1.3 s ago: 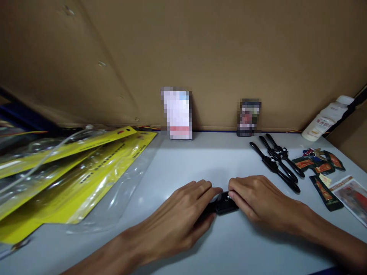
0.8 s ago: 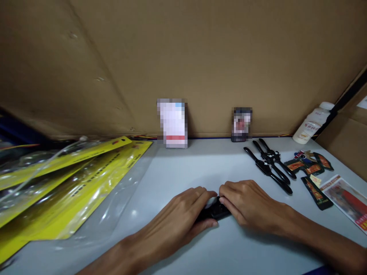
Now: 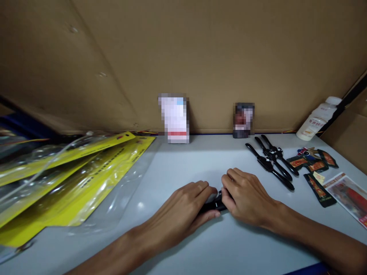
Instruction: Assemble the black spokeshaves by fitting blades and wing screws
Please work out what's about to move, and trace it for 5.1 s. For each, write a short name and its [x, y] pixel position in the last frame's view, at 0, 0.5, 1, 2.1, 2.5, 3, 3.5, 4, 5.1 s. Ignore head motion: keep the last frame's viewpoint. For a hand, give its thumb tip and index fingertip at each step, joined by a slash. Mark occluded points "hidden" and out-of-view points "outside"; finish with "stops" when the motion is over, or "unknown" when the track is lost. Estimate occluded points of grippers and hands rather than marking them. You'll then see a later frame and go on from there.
black spokeshave: [218, 202] [223, 204] [219, 207] [226, 207] [219, 208] [226, 207] [226, 207] [227, 206] [221, 208]
left hand: [222, 210]/[213, 203] [221, 210]/[215, 203] [218, 210]/[212, 209] [222, 212]/[211, 211] stops
right hand: [226, 188]/[223, 193] [224, 191]/[229, 196] [228, 194]/[228, 199] [225, 197]/[230, 199] [226, 194]/[229, 198] [227, 196]/[221, 198] [229, 194]/[230, 199] [230, 187]/[240, 201] [224, 194]/[227, 199]

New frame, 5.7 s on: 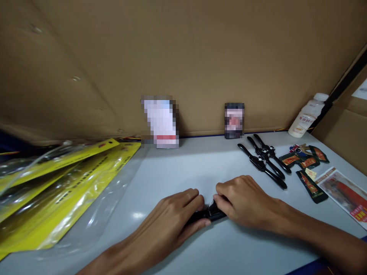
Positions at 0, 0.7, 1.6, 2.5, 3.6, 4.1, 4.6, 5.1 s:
left hand: [211, 215]/[202, 218] [212, 218]/[200, 216] [211, 219]/[208, 211] [210, 218]/[203, 218] stops
right hand: [217, 196]/[223, 204] [225, 204]/[225, 211] [233, 203]/[236, 208] [234, 205]/[233, 208] [223, 204]/[226, 204] [231, 206]/[227, 216] [229, 204]/[213, 207] [231, 202]/[223, 208]

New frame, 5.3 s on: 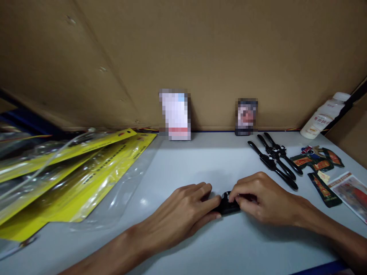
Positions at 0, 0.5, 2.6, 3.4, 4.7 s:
black spokeshave: [228, 204] [229, 204] [207, 170] [203, 164] [208, 162]
black spokeshave: [268, 161] [268, 161] hidden [227, 167] [217, 166]
black spokeshave: [272, 153] [272, 153] [272, 153] [272, 153] [230, 168]
left hand: [222, 212]/[212, 211] [221, 211]/[212, 211] [199, 178]/[198, 174] [205, 179]/[205, 161] [208, 188]/[218, 175]

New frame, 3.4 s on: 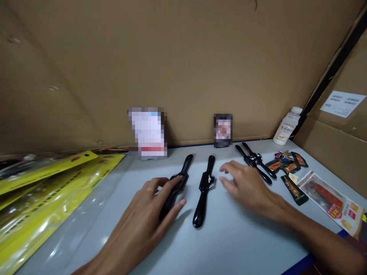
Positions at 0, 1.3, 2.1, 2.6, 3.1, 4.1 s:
black spokeshave: [179, 183] [185, 179] [186, 177] [181, 172] [174, 162] [177, 157]
black spokeshave: [206, 182] [196, 182] [198, 180] [193, 170] [188, 157] [187, 158]
black spokeshave: [250, 161] [209, 182] [212, 179] [207, 170] [199, 160] [198, 160]
black spokeshave: [256, 158] [256, 158] [260, 161] [255, 174] [248, 189] [224, 205]
left hand: [182, 198]/[182, 178] [186, 208]/[196, 191] [195, 195]/[200, 173] [200, 180]/[208, 166] [196, 171]/[199, 158] [198, 166]/[199, 154]
right hand: [224, 177]/[222, 174] [213, 197]/[206, 186] [256, 157]/[257, 156] unknown

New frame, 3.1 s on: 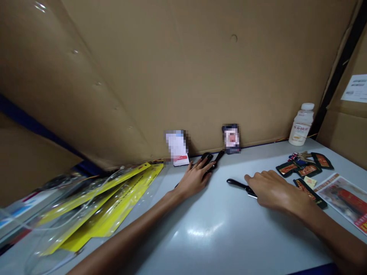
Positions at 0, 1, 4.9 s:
black spokeshave: [254, 192] [231, 204] [212, 215]
right hand: [259, 189]/[248, 189] [246, 201]/[231, 202] [221, 206]/[220, 212]

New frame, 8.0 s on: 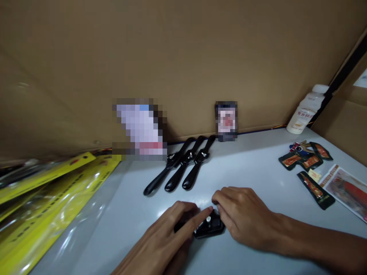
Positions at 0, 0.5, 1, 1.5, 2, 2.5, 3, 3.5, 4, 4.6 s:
black spokeshave: [209, 226] [211, 224] [211, 225] [210, 226] [211, 224] [211, 225] [210, 225] [208, 223] [211, 217] [212, 217]
black blade cap with screw: hidden [212, 221] [211, 223] [212, 223] [212, 221] [212, 221] [215, 219] [214, 208] [236, 167] [238, 167]
grey steel blade: hidden hidden hidden hidden hidden hidden hidden [204, 220] [204, 220] [251, 152]
right hand: [221, 208]/[215, 211] [222, 208]/[217, 213] [221, 208]/[217, 214] [222, 208]/[217, 213] [222, 208]/[217, 212] [220, 206]/[216, 213] [208, 231]/[203, 217] [211, 207]/[204, 205] [237, 165]/[230, 161] [252, 147]/[252, 148]

